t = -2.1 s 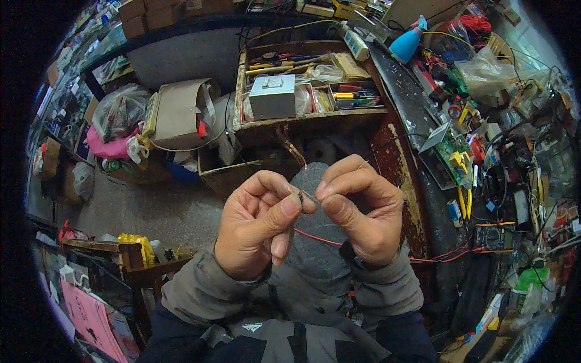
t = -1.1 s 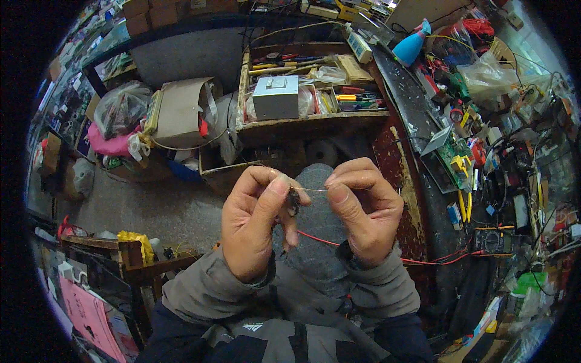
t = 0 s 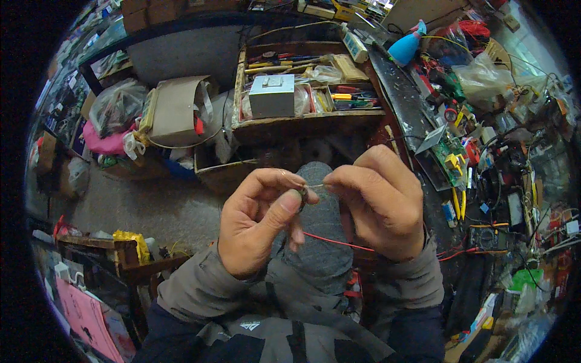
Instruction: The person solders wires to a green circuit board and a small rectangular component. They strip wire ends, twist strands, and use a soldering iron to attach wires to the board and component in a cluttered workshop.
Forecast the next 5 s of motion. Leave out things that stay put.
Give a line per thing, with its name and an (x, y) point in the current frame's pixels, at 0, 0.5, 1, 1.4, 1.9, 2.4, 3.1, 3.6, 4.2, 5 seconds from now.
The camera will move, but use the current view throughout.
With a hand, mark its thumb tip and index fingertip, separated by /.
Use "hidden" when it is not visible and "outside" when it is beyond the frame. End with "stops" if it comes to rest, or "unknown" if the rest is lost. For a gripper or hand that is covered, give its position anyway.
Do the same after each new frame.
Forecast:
small dark component with thin copper wire strands: (301, 194) (325, 177) (329, 182) (333, 185) (337, 189) (356, 169) (341, 182) (344, 183) (332, 208) (345, 203)
left hand: (290, 196)/(296, 180) (242, 156)/(241, 135) (334, 209)/(342, 200) (330, 198)/(338, 203) (320, 181)/(335, 190) (319, 198)/(337, 179) (258, 305)/(287, 303) (314, 174)/(360, 217) (301, 170)/(328, 224) (332, 228)/(347, 224)
right hand: (340, 186)/(337, 178) (368, 172)/(360, 157) (366, 204)/(350, 176) (376, 207)/(357, 176) (394, 191)/(380, 161) (411, 174)/(402, 152) (410, 183)/(397, 145) (399, 198)/(387, 162) (400, 208)/(385, 173) (403, 197)/(394, 170)

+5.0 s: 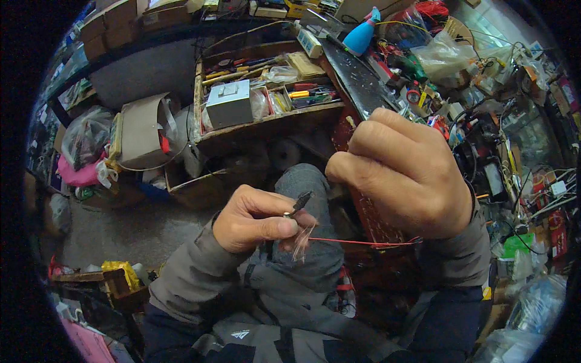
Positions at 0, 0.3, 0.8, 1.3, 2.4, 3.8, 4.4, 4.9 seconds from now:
small dark component with thin copper wire strands: (300, 202) (303, 203) (310, 201) (303, 191) (288, 203) (295, 186) (331, 185) (323, 188)
left hand: (294, 229)/(310, 222) (293, 234)/(307, 216) (303, 216)/(302, 208) (302, 210)/(284, 201) (293, 226)/(269, 213) (327, 223)/(322, 205) (317, 238)/(352, 153) (330, 227)/(330, 216)
right hand: (359, 188)/(341, 162) (368, 184)/(351, 161) (376, 190)/(356, 165) (366, 165)/(371, 155) (352, 354)/(351, 319) (374, 195)/(363, 173) (382, 192)/(370, 168) (382, 200)/(373, 177)

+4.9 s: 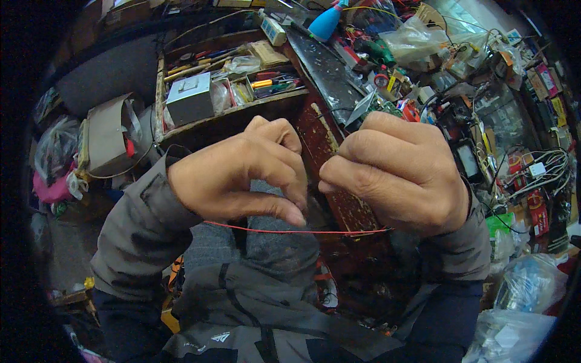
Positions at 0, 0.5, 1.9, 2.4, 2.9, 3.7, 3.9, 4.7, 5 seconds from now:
small dark component with thin copper wire strands: (282, 183) (275, 187) (304, 193) (295, 187) (300, 187) (307, 186) (309, 188) (316, 195) (315, 195)
left hand: (295, 224)/(295, 212) (303, 233)/(272, 186) (292, 201)/(295, 209) (296, 226)/(296, 173) (331, 196)/(351, 184) (332, 245)/(290, 180) (342, 244)/(348, 178) (325, 232)/(295, 184) (329, 243)/(363, 166)
right hand: (349, 191)/(336, 167) (353, 174)/(345, 158) (371, 166)/(375, 143) (370, 163)/(372, 141) (381, 169)/(377, 148) (381, 170)/(381, 149) (388, 169)/(388, 147) (384, 177)/(383, 157) (384, 179)/(385, 159)

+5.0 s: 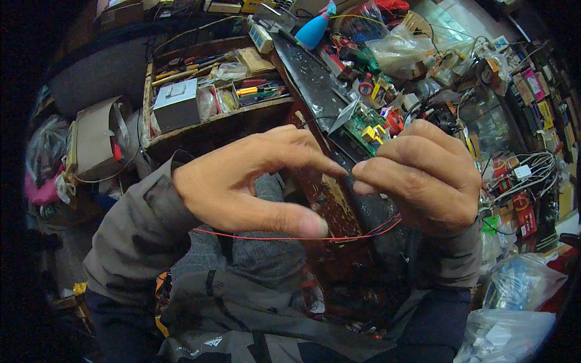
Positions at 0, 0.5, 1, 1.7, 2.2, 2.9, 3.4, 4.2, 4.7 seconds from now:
small dark component with thin copper wire strands: (297, 203) (295, 203) (325, 200) (367, 202) (372, 186) (368, 190) (365, 192) (377, 198) (373, 193)
left hand: (311, 249)/(344, 174) (307, 246)/(313, 221) (312, 259)/(331, 184) (352, 225)/(355, 206) (376, 216)/(359, 177) (379, 219)/(387, 216) (381, 216)/(368, 196) (381, 221)/(372, 193) (375, 223)/(380, 218)
right hand: (364, 187)/(365, 167) (365, 198)/(359, 178) (379, 184)/(384, 163) (405, 198)/(408, 182) (417, 189)/(420, 175) (417, 194)/(421, 179) (414, 197)/(418, 182) (415, 203)/(419, 187) (414, 207)/(420, 190)

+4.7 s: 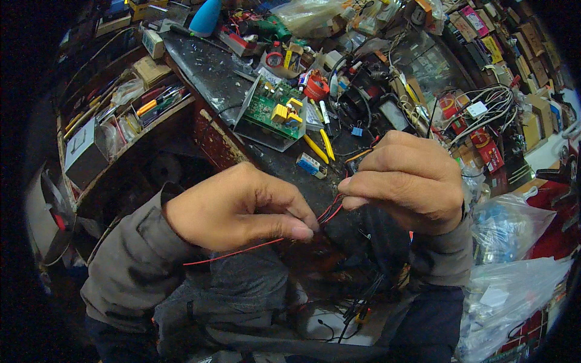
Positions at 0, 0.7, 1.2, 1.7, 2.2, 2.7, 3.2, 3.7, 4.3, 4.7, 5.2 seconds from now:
small dark component with thin copper wire strands: (287, 204) (277, 197) (276, 202) (285, 215) (296, 229) (294, 212) (290, 208) (286, 203) (293, 221) (286, 219) (290, 214)
left hand: (303, 238)/(310, 225) (302, 209)/(256, 195) (307, 226)/(253, 206) (294, 243)/(323, 213) (302, 247)/(285, 236) (307, 233)/(280, 206) (291, 218)/(308, 214) (298, 228)/(268, 208) (292, 240)/(296, 216) (306, 252)/(268, 215) (307, 209)/(325, 214)
right hand: (349, 207)/(350, 185) (384, 164)/(377, 144) (356, 180)/(359, 137) (361, 187)/(365, 174) (369, 190)/(376, 179) (373, 192)/(381, 181) (372, 177)/(382, 164) (371, 182)/(377, 170) (368, 189)/(373, 176) (374, 183)/(376, 173) (375, 177)/(386, 164)

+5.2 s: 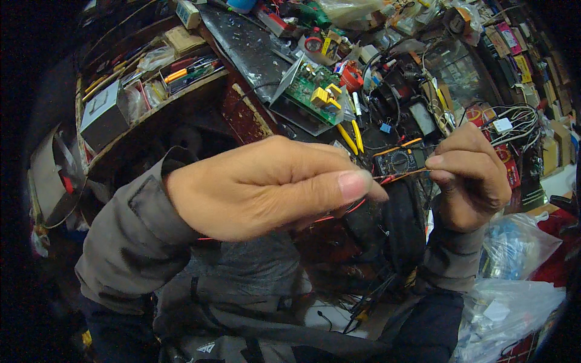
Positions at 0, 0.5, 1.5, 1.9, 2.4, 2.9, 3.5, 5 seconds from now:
small dark component with thin copper wire strands: (334, 197) (339, 193) (340, 220) (341, 230) (325, 233) (339, 215) hidden (321, 194)
left hand: (363, 192)/(369, 202) (344, 225)/(348, 196) (347, 204)/(364, 156) (339, 217)/(352, 220) (349, 222)/(356, 225) (339, 238)/(319, 212) (346, 224)/(362, 219) (348, 221)/(299, 193)
right hand: (418, 172)/(434, 160) (413, 179)/(425, 166) (405, 168)/(414, 157) (400, 171)/(409, 161) (399, 174)/(408, 164) (397, 177)/(408, 167) (402, 176)/(410, 168) (405, 179)/(413, 171)

